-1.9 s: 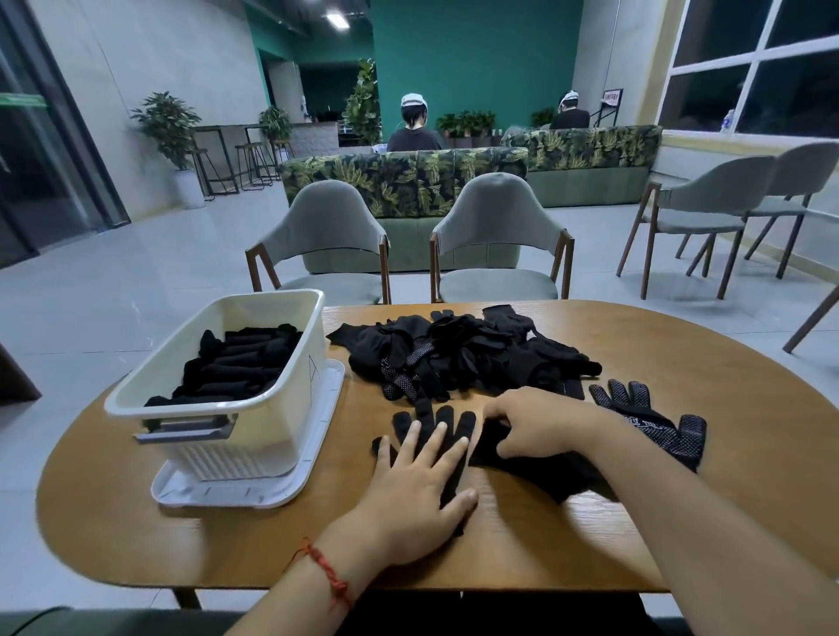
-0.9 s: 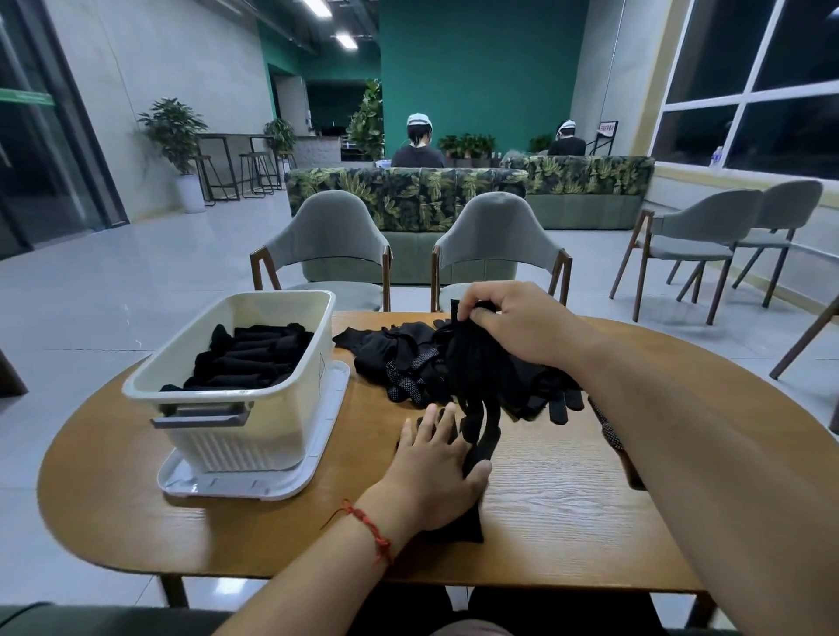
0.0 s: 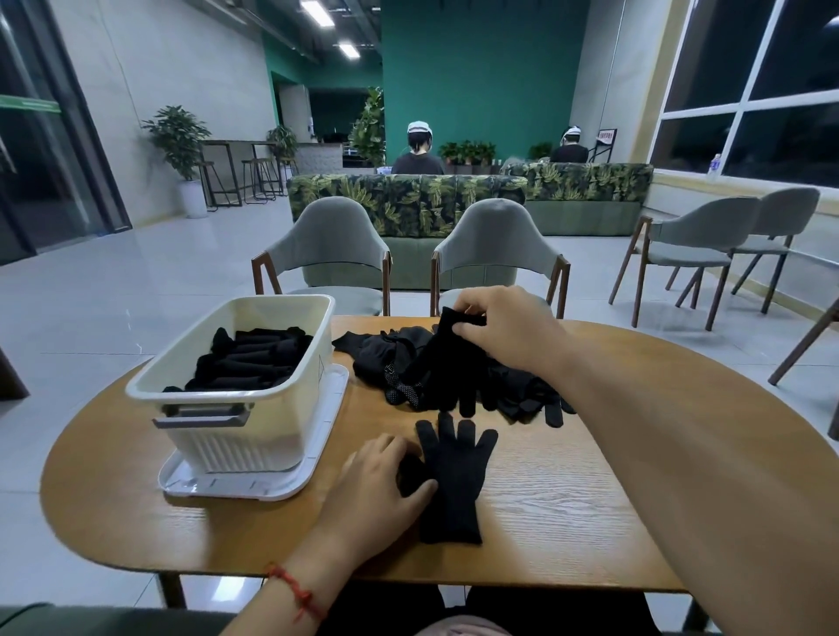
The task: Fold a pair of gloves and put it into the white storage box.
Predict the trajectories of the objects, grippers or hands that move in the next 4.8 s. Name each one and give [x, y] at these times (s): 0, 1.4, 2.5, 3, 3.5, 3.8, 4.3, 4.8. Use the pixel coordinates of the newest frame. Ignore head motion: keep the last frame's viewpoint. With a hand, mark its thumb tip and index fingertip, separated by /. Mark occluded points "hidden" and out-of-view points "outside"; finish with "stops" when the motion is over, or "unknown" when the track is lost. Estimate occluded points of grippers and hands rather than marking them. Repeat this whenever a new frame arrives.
black knit glove: [459, 361] [447, 469] [448, 476] [454, 476] [454, 476] [453, 481] [452, 481] [452, 474]
left hand: [435, 477]/[421, 458] [400, 463]/[410, 435] [412, 503]/[420, 479] [440, 539]/[440, 488] [443, 538]/[444, 504] [446, 512]/[444, 508] [444, 515]/[447, 512] [409, 508]/[452, 468]
right hand: [459, 324]/[456, 319] [445, 490]/[434, 471] [471, 451]/[468, 453] [466, 514]/[468, 514] [461, 516]/[463, 515] [462, 483]/[447, 470] [452, 448]/[435, 419] [471, 532]/[468, 514]

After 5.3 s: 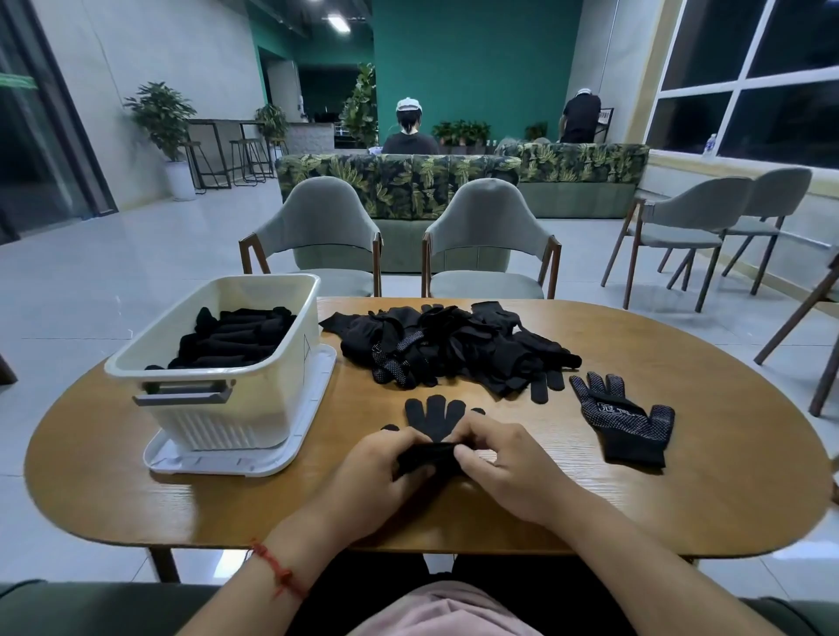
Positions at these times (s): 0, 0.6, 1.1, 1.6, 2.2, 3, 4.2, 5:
left hand: [433, 467]/[438, 450] [424, 428]/[416, 406] [421, 420]/[409, 410] [399, 431]/[426, 411] [425, 424]/[428, 418] [401, 386]/[428, 411] [420, 412]/[432, 410] [417, 427]/[430, 404]
right hand: [458, 450]/[454, 453] [450, 427]/[452, 431] [450, 409]/[455, 397] [454, 415]/[434, 412] [437, 437]/[432, 418] [445, 418]/[437, 412] [445, 422]/[436, 411] [452, 418]/[439, 397]

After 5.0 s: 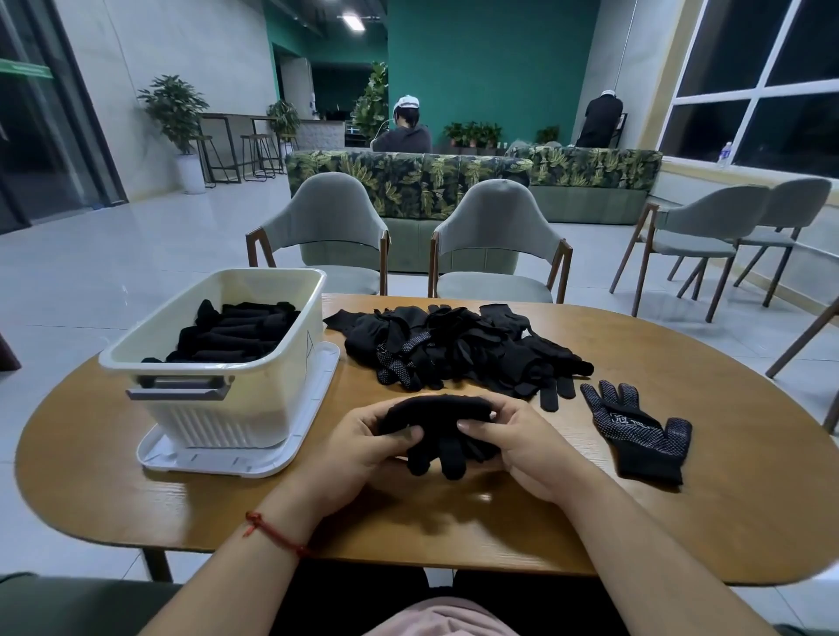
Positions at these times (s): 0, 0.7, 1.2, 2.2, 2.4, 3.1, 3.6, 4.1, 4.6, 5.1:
black knit glove: [439, 430] [431, 435] [347, 350] [278, 311] [280, 320] [279, 329] hidden hidden hidden hidden
black knit glove: [439, 430] [431, 435] [347, 350] [278, 311] [280, 320] [279, 329] hidden hidden hidden hidden
black knit glove: hidden hidden hidden hidden hidden hidden hidden hidden [456, 324] [443, 308]
left hand: [423, 433]/[437, 409] [393, 440]/[422, 425] [314, 343]/[301, 331] [259, 329]/[274, 327] [244, 326]/[272, 327] [249, 323]/[269, 330] [284, 275]/[314, 269] [405, 338]/[423, 333] [453, 307]/[452, 306] [430, 273]/[430, 292]
right hand: [459, 424]/[447, 402] [448, 422]/[450, 427] [357, 364]/[371, 326] [293, 308]/[282, 294] [298, 300]/[284, 283] [307, 340]/[308, 328] [368, 256]/[346, 258] [522, 314]/[498, 316] [511, 392]/[498, 374] [502, 385]/[495, 368]

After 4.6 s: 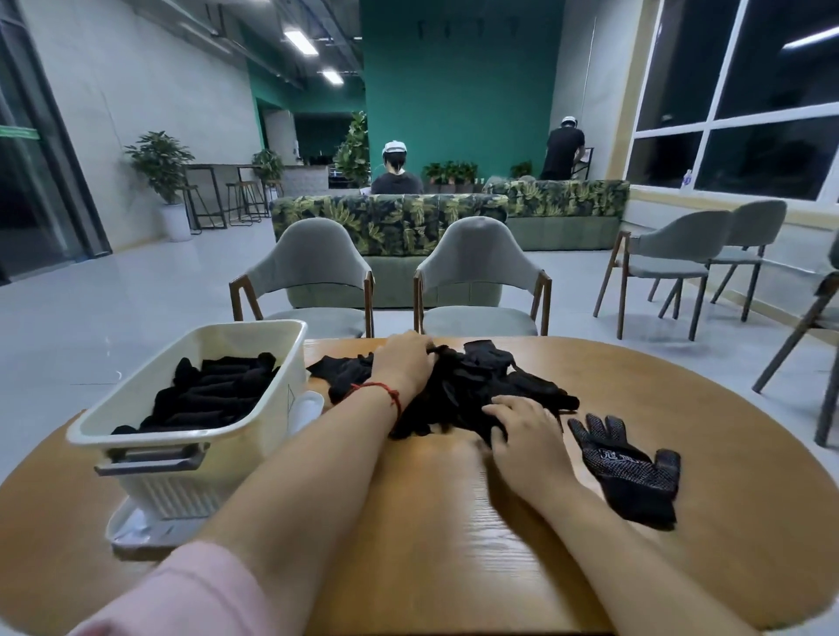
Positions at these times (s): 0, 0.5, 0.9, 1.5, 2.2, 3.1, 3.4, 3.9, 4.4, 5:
black knit glove: [439, 367] [424, 354] [433, 469] [433, 485] [434, 515] [429, 517] [415, 531] stops
black knit glove: hidden hidden hidden [486, 402] [496, 412] [488, 389] [481, 404] [462, 383] [434, 429] [422, 509]
left hand: [435, 351]/[434, 348] [409, 320]/[410, 339] [429, 450]/[413, 429] [417, 492]/[434, 465] [421, 452]/[426, 440] [467, 516]/[456, 461] [473, 499]/[453, 448] [438, 496]/[422, 452] [427, 498]/[409, 456] [402, 515]/[390, 468]
right hand: [499, 433]/[484, 415] [488, 428]/[480, 411] [495, 429]/[485, 408] [465, 378]/[459, 370] [505, 400]/[499, 381] [492, 380]/[477, 357] [469, 343]/[457, 346] [452, 313]/[444, 314] [434, 379]/[427, 374] [423, 553]/[413, 509]

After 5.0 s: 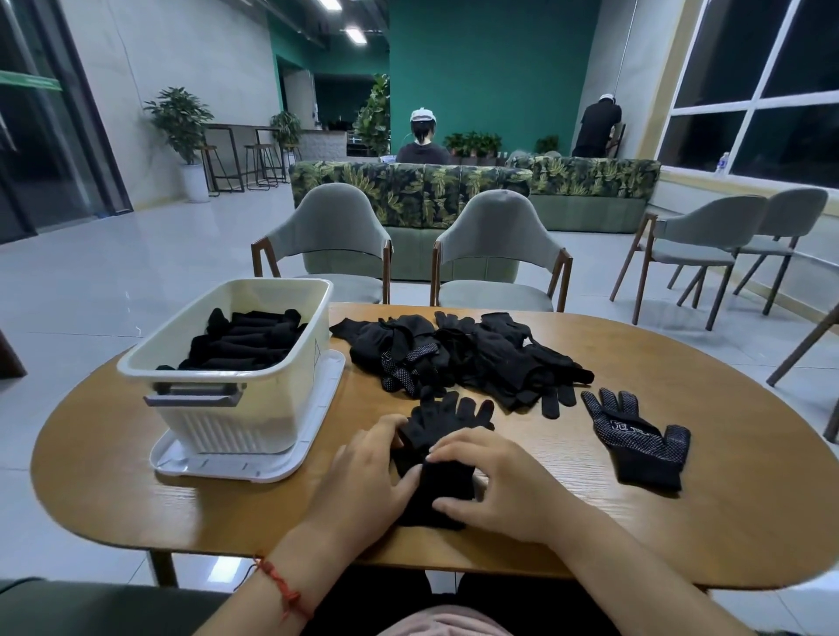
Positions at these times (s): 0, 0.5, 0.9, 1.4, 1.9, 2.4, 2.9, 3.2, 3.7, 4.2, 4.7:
left hand: [420, 464]/[411, 422] [420, 466]/[414, 427] [403, 459]/[410, 436] [437, 485]/[428, 473] [412, 484]/[411, 452] [420, 491]/[423, 459] [435, 484]/[425, 476] [440, 493]/[424, 474] [439, 494]/[423, 474] [411, 497]/[419, 461] [419, 499]/[423, 477]
right hand: [439, 498]/[431, 460] [446, 478]/[433, 462] [447, 455]/[439, 452] [438, 432]/[426, 400] [453, 482]/[452, 470] [450, 490]/[448, 487] [429, 456]/[418, 436] [421, 433]/[410, 402] [448, 408]/[436, 401] [454, 497]/[454, 489] [451, 510]/[448, 499]

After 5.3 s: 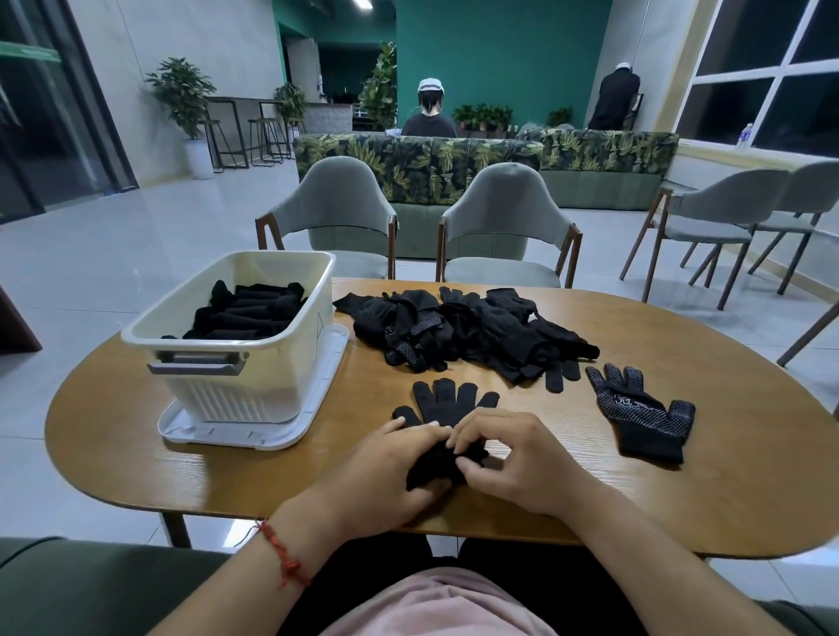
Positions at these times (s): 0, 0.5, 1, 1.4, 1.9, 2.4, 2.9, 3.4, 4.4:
black knit glove: [443, 438] [450, 419] [446, 414] [446, 416] [446, 415] [454, 417] [455, 410] [458, 409] [449, 413]
black knit glove: [443, 438] [450, 419] [446, 414] [446, 416] [446, 415] [454, 417] [455, 410] [458, 409] [449, 413]
left hand: [441, 478]/[461, 430] [443, 428]/[445, 413] [433, 405]/[423, 384] [432, 411]/[427, 402] [445, 428]/[445, 414] [443, 394]/[444, 389] [425, 371]/[444, 391] [426, 373]/[437, 374] [408, 425]/[442, 405]
right hand: [461, 459]/[461, 453] [464, 434]/[457, 421] [458, 402]/[472, 417] [456, 397]/[473, 389] [466, 400]/[452, 398] [454, 412]/[455, 417] [464, 392]/[456, 377] [461, 400]/[452, 385] [478, 408]/[471, 401]

